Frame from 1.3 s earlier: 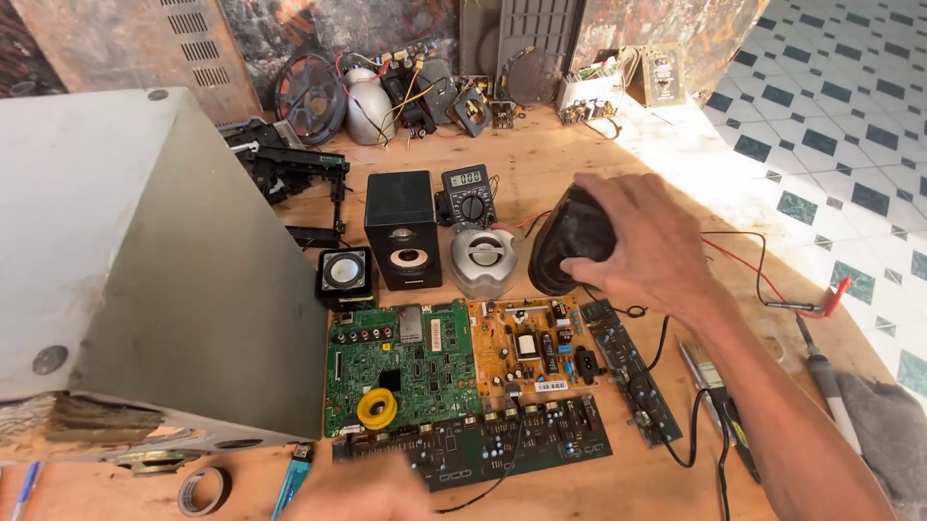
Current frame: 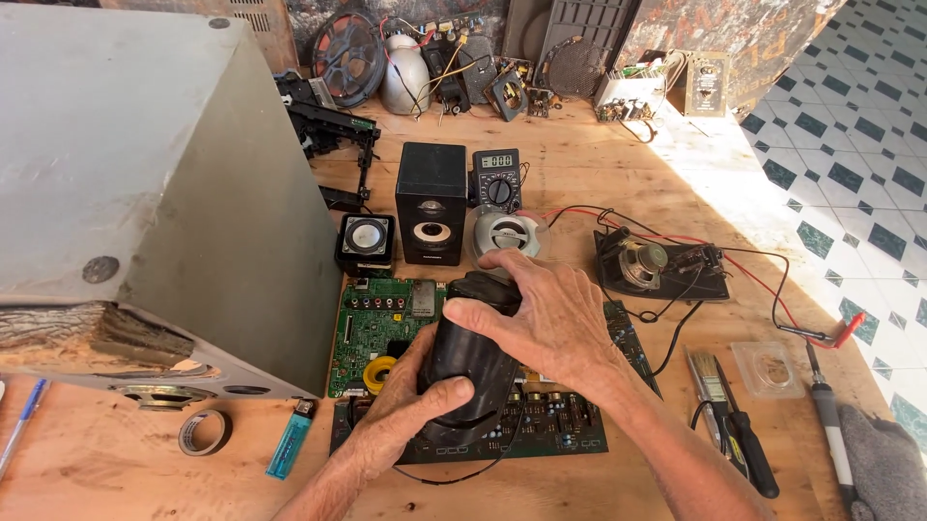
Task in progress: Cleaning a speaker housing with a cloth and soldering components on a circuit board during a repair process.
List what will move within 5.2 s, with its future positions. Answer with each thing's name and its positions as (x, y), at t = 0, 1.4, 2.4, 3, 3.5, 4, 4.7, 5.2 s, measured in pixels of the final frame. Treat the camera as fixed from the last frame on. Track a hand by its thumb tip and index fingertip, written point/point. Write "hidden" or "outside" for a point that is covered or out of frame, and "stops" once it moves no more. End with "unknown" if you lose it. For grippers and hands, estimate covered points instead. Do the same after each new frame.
black plastic speaker housing: (469, 359) (387, 318) (396, 341) (415, 369) (429, 387) (468, 348) (454, 405) (470, 350)
grey cloth: (884, 463) (884, 463) (884, 463) (883, 442) (899, 471) (408, 431) (440, 350) (349, 435)
left hand: (464, 375)/(466, 320) (371, 352)/(386, 306) (413, 366)/(412, 330) (409, 372)/(390, 340) (413, 388)/(433, 365) (431, 363)/(430, 342) (441, 390)/(451, 342) (440, 386)/(449, 340)
right hand: (455, 307)/(483, 270) (454, 362)/(443, 313) (481, 377)/(472, 343) (871, 464)/(898, 456) (924, 477)/(923, 446) (443, 453)/(429, 421) (475, 322)/(469, 285) (418, 441)/(397, 393)

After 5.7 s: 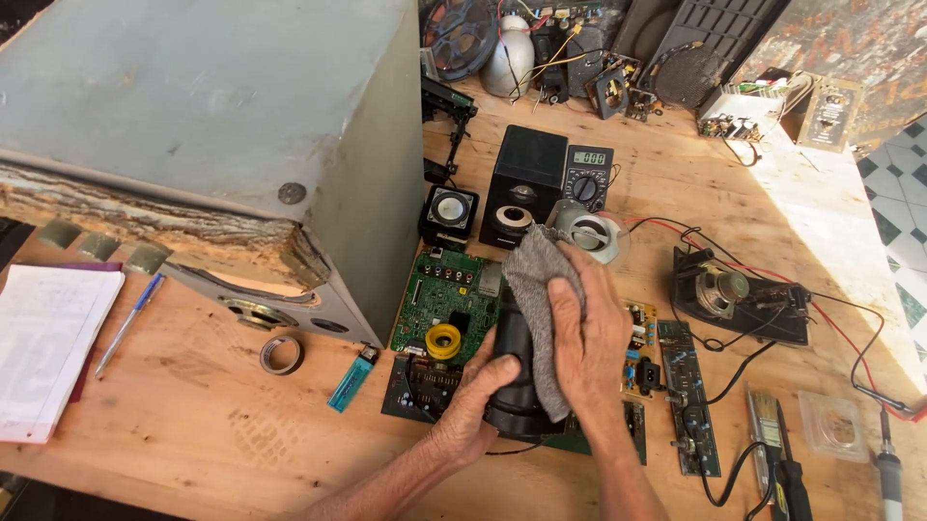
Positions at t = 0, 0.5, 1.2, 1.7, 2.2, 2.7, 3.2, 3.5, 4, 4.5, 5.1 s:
black plastic speaker housing: (519, 369) (529, 320) (546, 379) (548, 356) (531, 368) (545, 345) (545, 359) (556, 368) (556, 317) (567, 263) (516, 236)
grey cloth: (542, 297) (477, 373) (608, 344) (626, 395) (580, 370) (588, 347) (624, 348) (599, 310) (633, 315) (655, 274) (612, 267)
left hand: (514, 366)/(528, 326) (502, 348)/(523, 348) (521, 351)/(526, 326) (499, 322)/(518, 299) (509, 330)/(538, 307) (510, 294)/(524, 299) (595, 397)/(553, 295) (588, 402)/(561, 320) (581, 346)/(533, 266) (578, 274)/(514, 220) (510, 229)/(464, 202)
right hand: (562, 286)/(560, 250) (486, 396)/(475, 359) (607, 355)/(606, 312) (589, 265)/(582, 229) (586, 362)/(592, 327) (572, 346)/(581, 294) (581, 340)/(570, 292) (558, 284)/(584, 298) (577, 278)/(571, 288) (558, 290)/(546, 276) (593, 299)/(632, 273)

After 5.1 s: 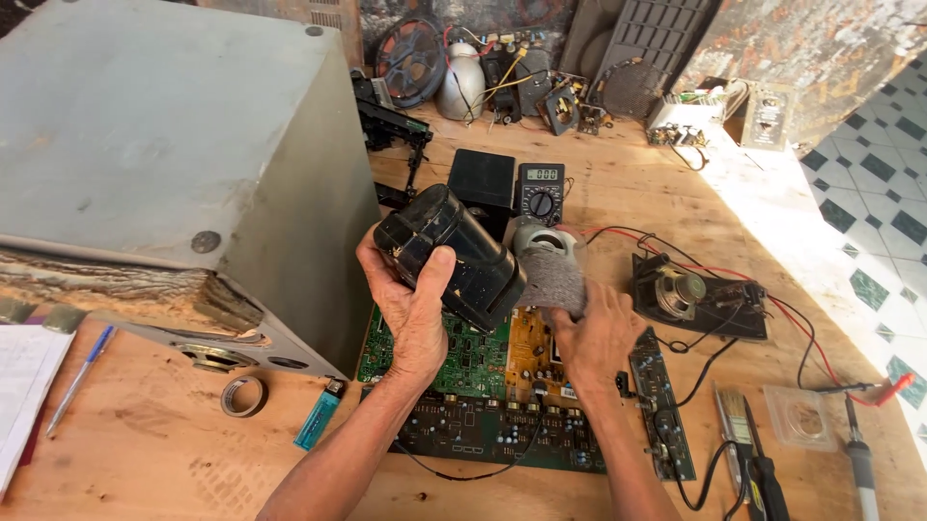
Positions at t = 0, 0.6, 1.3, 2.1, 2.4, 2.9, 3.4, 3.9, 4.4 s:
black plastic speaker housing: (452, 260) (525, 251) (534, 228) (581, 266) (630, 214) (651, 222) (643, 234) (645, 240) (643, 251)
grey cloth: (553, 281) (614, 265) (568, 331) (665, 325) (900, 429) (916, 475) stops
left hand: (442, 255)/(399, 231) (531, 262)/(466, 228) (555, 250)/(477, 194) (617, 273)/(550, 195) (673, 218)/(629, 143) (688, 232)/(643, 181) (677, 239)/(627, 202) (677, 244)/(631, 210) (655, 254)/(636, 222)
right hand: (550, 310)/(584, 283) (640, 267)/(594, 233) (595, 293)/(558, 267) (637, 343)/(611, 340) (864, 443)/(915, 462) (901, 462)/outside (616, 282)/(667, 226) (618, 278)/(663, 220) (616, 289)/(653, 219)

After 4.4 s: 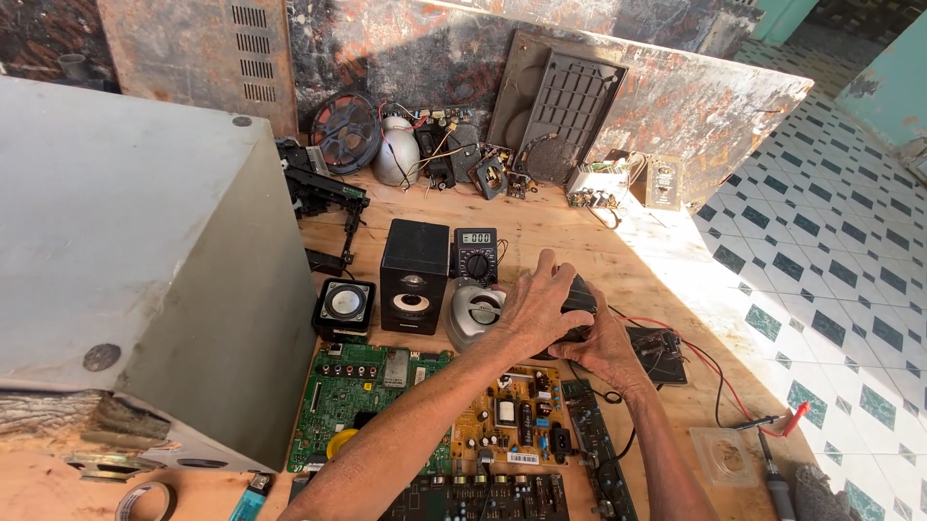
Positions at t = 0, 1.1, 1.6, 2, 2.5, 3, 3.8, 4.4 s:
black plastic speaker housing: (575, 310) (551, 319) stops
black panel with speaker driver and small circuit board: (655, 355) (626, 355) (614, 352) (648, 326) (644, 420) (453, 466) (431, 471) (408, 508)
left hand: (585, 313)/(567, 284) (508, 437)/(495, 425) outside outside outside outside outside (356, 511)/(370, 455)
right hand: (554, 347)/(581, 280) (640, 353)/(660, 318) (606, 352)/(605, 326) (660, 335)/(654, 303) (650, 450)/(635, 385) (445, 489)/(450, 442) (425, 482)/(429, 426) (419, 476)/(432, 431)

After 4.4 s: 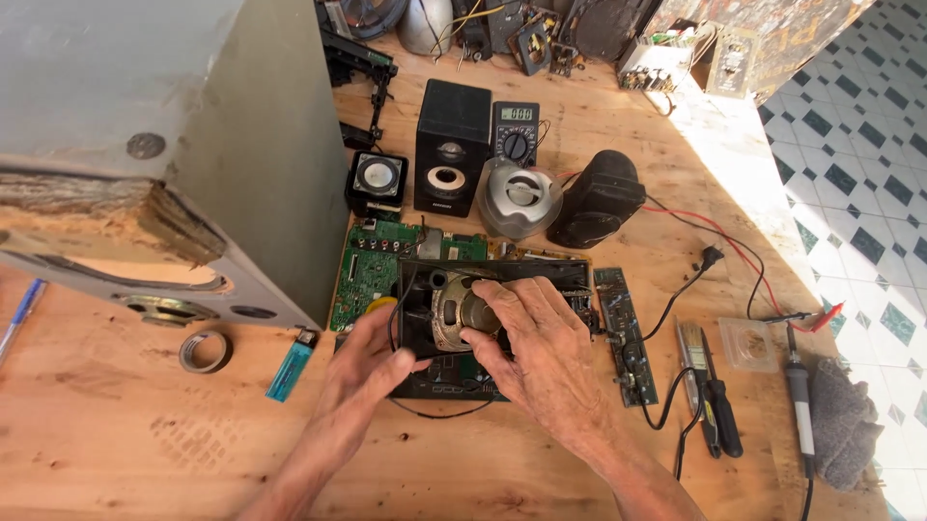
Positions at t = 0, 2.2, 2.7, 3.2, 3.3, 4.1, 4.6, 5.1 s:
grey cloth: (843, 423) (843, 423) (843, 423) (843, 423) (843, 423) (843, 423) (836, 393) (421, 433)
black panel with speaker driver and small circuit board: (490, 308) (484, 235) (475, 232) (465, 218) (462, 216) (463, 232) (440, 231) (422, 211)
teal lighter: (291, 366) (291, 366) (281, 364) (273, 362) stops
left hand: (405, 354)/(413, 314) (411, 232)/(449, 227) (405, 231)/(443, 223) (388, 210)/(405, 208) (383, 208)/(389, 207) (397, 230)/(424, 231) (371, 233)/(400, 234) (347, 216)/(392, 207)

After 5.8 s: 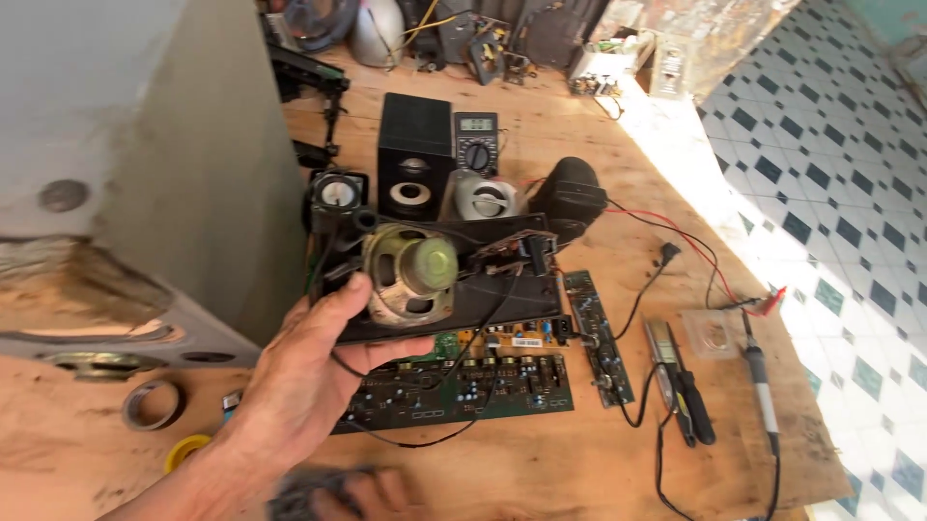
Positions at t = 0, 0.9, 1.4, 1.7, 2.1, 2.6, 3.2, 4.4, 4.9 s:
grey cloth: (311, 495) (590, 458) (692, 430) (757, 413) (820, 396) (739, 398) (758, 439) hidden hidden
black panel with speaker driver and small circuit board: (439, 272) (456, 286) (470, 288) (502, 302) (433, 310) (404, 322) (397, 328) (423, 297) (419, 307)
slim metal hand tool: (660, 365) (660, 365) (660, 365) (660, 365) (660, 365) (660, 365) (650, 347) (621, 367) (616, 352)
left hand: (361, 279)/(385, 287) (390, 279)/(423, 292) (415, 281)/(442, 278) (537, 220)/(548, 233) (375, 324)/(400, 318) (336, 343)/(371, 333) (336, 364)/(355, 340) (357, 327)/(326, 341) (345, 341)/(350, 363)
right hand: outside/(321, 495) (577, 475)/(591, 446) unknown

